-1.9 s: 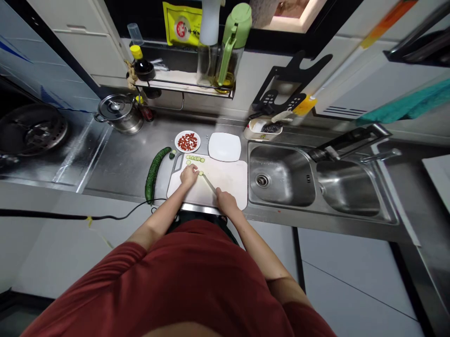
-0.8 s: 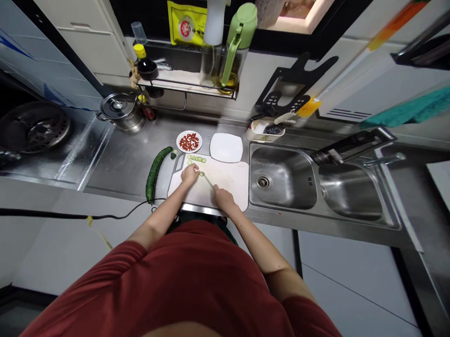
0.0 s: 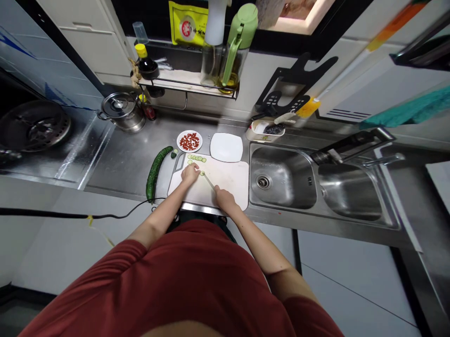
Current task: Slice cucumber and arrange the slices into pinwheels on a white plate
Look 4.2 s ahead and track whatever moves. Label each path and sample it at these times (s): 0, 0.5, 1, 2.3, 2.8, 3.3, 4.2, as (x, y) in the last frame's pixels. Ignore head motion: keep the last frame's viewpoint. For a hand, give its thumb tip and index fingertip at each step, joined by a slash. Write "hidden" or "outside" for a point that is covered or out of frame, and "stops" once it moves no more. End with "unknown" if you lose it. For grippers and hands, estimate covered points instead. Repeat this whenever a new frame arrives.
kitchen knife: (212, 184) (212, 185) (212, 184) (212, 185) (216, 190) (224, 189) (226, 187)
right hand: (220, 195)/(216, 191) (222, 197)/(217, 192) (221, 195)/(216, 191) (221, 196)/(217, 191) (225, 203)/(222, 198) (231, 200)/(230, 196) (231, 198)/(231, 195)

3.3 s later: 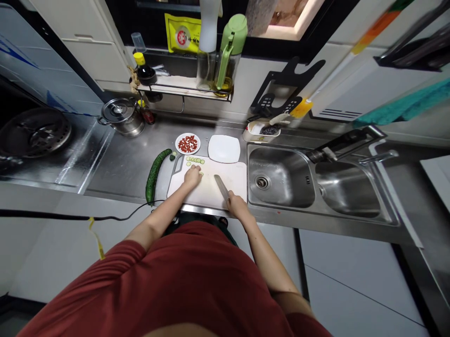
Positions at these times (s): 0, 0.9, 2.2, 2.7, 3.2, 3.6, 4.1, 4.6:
kitchen knife: (223, 189) (224, 187) (225, 186) (226, 187) (226, 188) (224, 188) (213, 187) (210, 186)
cucumber slice: (201, 173) hidden (188, 165) stops
cucumber slice: (202, 161) (202, 161) (202, 161) (202, 161) (203, 162) (200, 168) (201, 174) (201, 174)
left hand: (201, 174)/(201, 171) (200, 174)/(202, 173) (187, 166)/(188, 164) (189, 164)/(189, 161) (203, 163)/(203, 161) (201, 170)/(201, 168) (197, 173)/(198, 171) (197, 172)/(198, 171)
right hand: (230, 200)/(229, 197) (230, 198)/(229, 195) (231, 197)/(230, 193) (232, 198)/(231, 194) (232, 198)/(231, 195) (230, 199)/(229, 195) (222, 198)/(219, 194) (220, 197)/(217, 193)

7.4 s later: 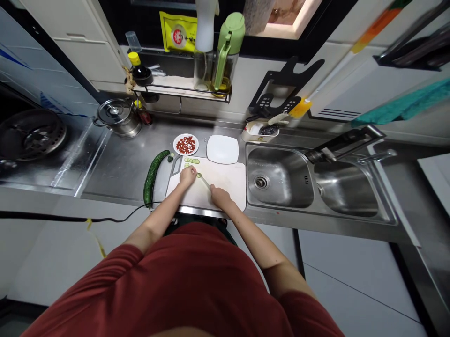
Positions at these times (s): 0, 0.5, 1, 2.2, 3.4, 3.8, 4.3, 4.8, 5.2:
kitchen knife: (207, 184) (208, 185) (208, 184) (208, 185) (224, 184) stops
cucumber slice: (199, 175) (199, 175) (199, 175) (200, 175) (200, 176) (198, 175) (188, 169) hidden hidden
left hand: (196, 173)/(196, 172) (196, 173)/(196, 173) (197, 173)/(196, 172) (196, 173)/(196, 172) (198, 176)/(198, 175) (197, 176)/(197, 174) (185, 171)/(186, 168) (187, 169)/(187, 167) (197, 164)/(197, 159)
right hand: (216, 194)/(212, 190) (216, 195)/(212, 191) (216, 194)/(212, 190) (216, 195)/(212, 191) (230, 196)/(229, 192) stops

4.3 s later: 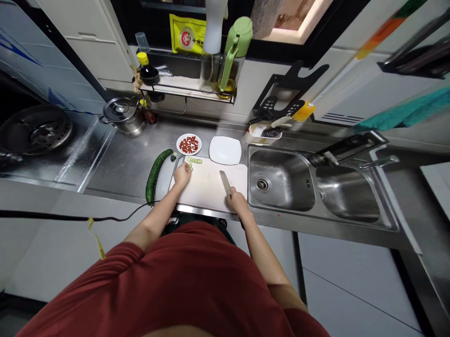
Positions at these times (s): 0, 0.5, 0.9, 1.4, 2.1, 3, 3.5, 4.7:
kitchen knife: (226, 184) (226, 184) (227, 184) (226, 184) (225, 184) (212, 186) stops
cucumber slice: (200, 161) (200, 161) (200, 162) (200, 167) (202, 174) stops
left hand: (188, 170)/(189, 167) (189, 168)/(189, 167) (199, 163)/(200, 159) (201, 169)/(202, 166) (202, 177)/(201, 174) (200, 174)/(200, 172) stops
right hand: (231, 196)/(231, 192) (231, 196)/(230, 192) (231, 196)/(231, 192) (231, 196)/(231, 192) (230, 196)/(230, 192) (220, 198)/(218, 193) (221, 198)/(218, 194) (219, 194)/(215, 189)

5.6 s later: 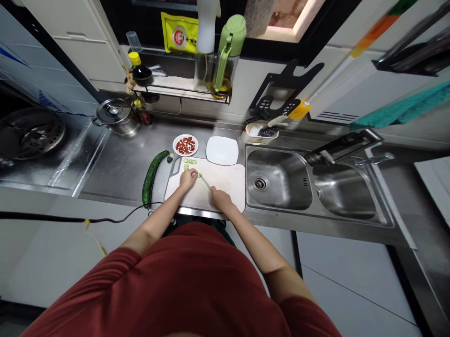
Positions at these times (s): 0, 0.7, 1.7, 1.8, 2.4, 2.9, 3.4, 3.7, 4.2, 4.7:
kitchen knife: (208, 184) (209, 186) (208, 184) (207, 185) (208, 185) (208, 186) (209, 187) (210, 190) (214, 186) (224, 183)
right hand: (216, 196)/(213, 191) (219, 199)/(215, 194) (216, 195)/(212, 190) (216, 195)/(212, 190) (216, 196)/(212, 190) (217, 197)/(213, 192) (218, 200)/(214, 194) (220, 203)/(216, 197) (220, 198)/(221, 193) (228, 195)/(229, 192)

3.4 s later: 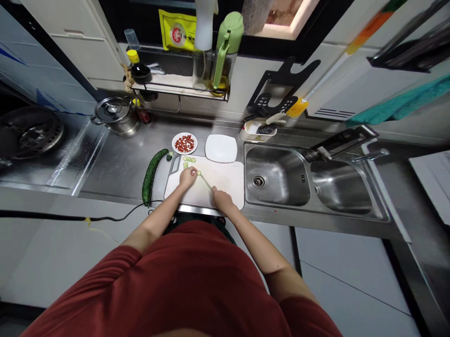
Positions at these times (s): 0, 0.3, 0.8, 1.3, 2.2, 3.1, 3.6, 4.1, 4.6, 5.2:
kitchen knife: (208, 184) (209, 187) (214, 183) (223, 180) stops
cucumber slice: (199, 172) (199, 173) (199, 173) (199, 172) (196, 174) (185, 170) (185, 168) (184, 168) (184, 168) hidden
left hand: (196, 173)/(197, 172) (196, 174)/(197, 172) (195, 175)/(197, 172) (199, 175)/(198, 172) (195, 175)/(195, 175) (186, 170)/(185, 166) (187, 170)/(188, 167) (186, 170)/(184, 164) (185, 169)/(184, 163) (193, 163)/(192, 157)
right hand: (218, 197)/(214, 191) (220, 200)/(216, 194) (220, 195)/(220, 190) (227, 192)/(228, 189) stops

